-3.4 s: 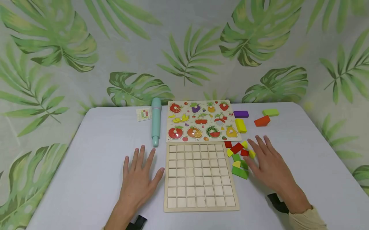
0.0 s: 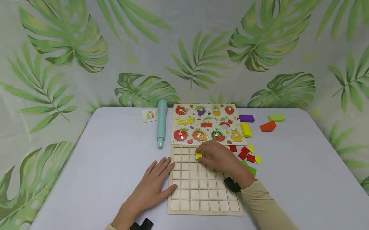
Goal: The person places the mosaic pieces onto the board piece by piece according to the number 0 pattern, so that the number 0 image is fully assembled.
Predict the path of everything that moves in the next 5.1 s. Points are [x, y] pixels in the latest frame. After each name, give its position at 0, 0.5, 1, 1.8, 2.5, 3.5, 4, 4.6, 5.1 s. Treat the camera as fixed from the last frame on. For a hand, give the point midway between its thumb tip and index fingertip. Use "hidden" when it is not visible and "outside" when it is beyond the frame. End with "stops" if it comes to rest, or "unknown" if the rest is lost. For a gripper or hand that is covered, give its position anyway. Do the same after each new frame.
red square mosaic piece: [233, 149] [233, 149] [233, 149] [233, 149] [233, 148] [235, 150] [219, 153] [203, 157] [201, 158]
right hand: [199, 157] [194, 159] [197, 159] [220, 152] [234, 149] [235, 152] [220, 154] [205, 158] [204, 159]

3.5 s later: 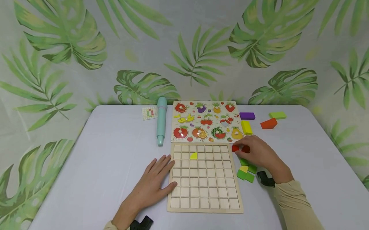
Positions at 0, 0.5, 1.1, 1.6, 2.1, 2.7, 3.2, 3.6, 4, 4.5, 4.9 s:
red square mosaic piece: [235, 148] [220, 150] [203, 155] stops
right hand: [236, 150] [221, 152] [205, 156] [204, 157] [217, 154] [238, 145] [250, 145] [252, 146] [253, 146] [253, 145] [248, 144]

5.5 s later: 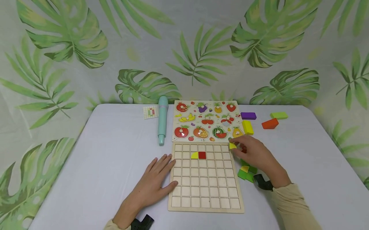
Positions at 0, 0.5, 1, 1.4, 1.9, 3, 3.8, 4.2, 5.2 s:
yellow quarter-circle mosaic piece: [232, 146] [219, 151] [210, 154] stops
red square mosaic piece: [247, 148] [247, 148] [247, 148] [247, 148] [247, 148] [247, 147] [252, 148] [252, 147] [232, 151]
right hand: [233, 147] [219, 152] [211, 155] [211, 156] [216, 154] [246, 148] [252, 147] [253, 148] [233, 151]

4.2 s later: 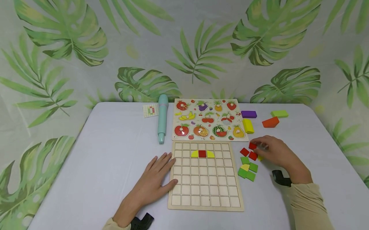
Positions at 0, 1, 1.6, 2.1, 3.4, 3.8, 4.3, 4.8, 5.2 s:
red square mosaic piece: [253, 146] [232, 149] [215, 160] [211, 162] stops
right hand: [253, 147] [233, 150] [217, 160] [213, 163] [243, 148] [251, 150] [253, 155] [253, 154] [248, 153]

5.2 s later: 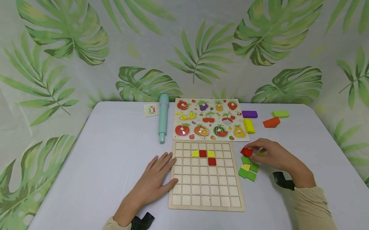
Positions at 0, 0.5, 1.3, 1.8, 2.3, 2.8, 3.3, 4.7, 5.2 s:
red square mosaic piece: [248, 152] [236, 155] [217, 166] [213, 171] stops
right hand: [249, 153] [238, 156] [219, 167] [216, 172] [216, 171] [226, 163] [238, 155] [248, 151] [240, 153]

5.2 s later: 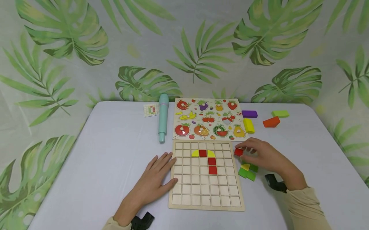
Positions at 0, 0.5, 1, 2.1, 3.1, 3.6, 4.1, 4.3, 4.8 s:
red square mosaic piece: [239, 152] [228, 160] [216, 173] [214, 180] stops
yellow quarter-circle mosaic piece: [262, 156] [262, 156] [262, 156] [262, 156] [263, 157] [261, 161] [256, 161] stops
right hand: [240, 153] [228, 161] [217, 174] [223, 171] [260, 157] [262, 161] [258, 163] stops

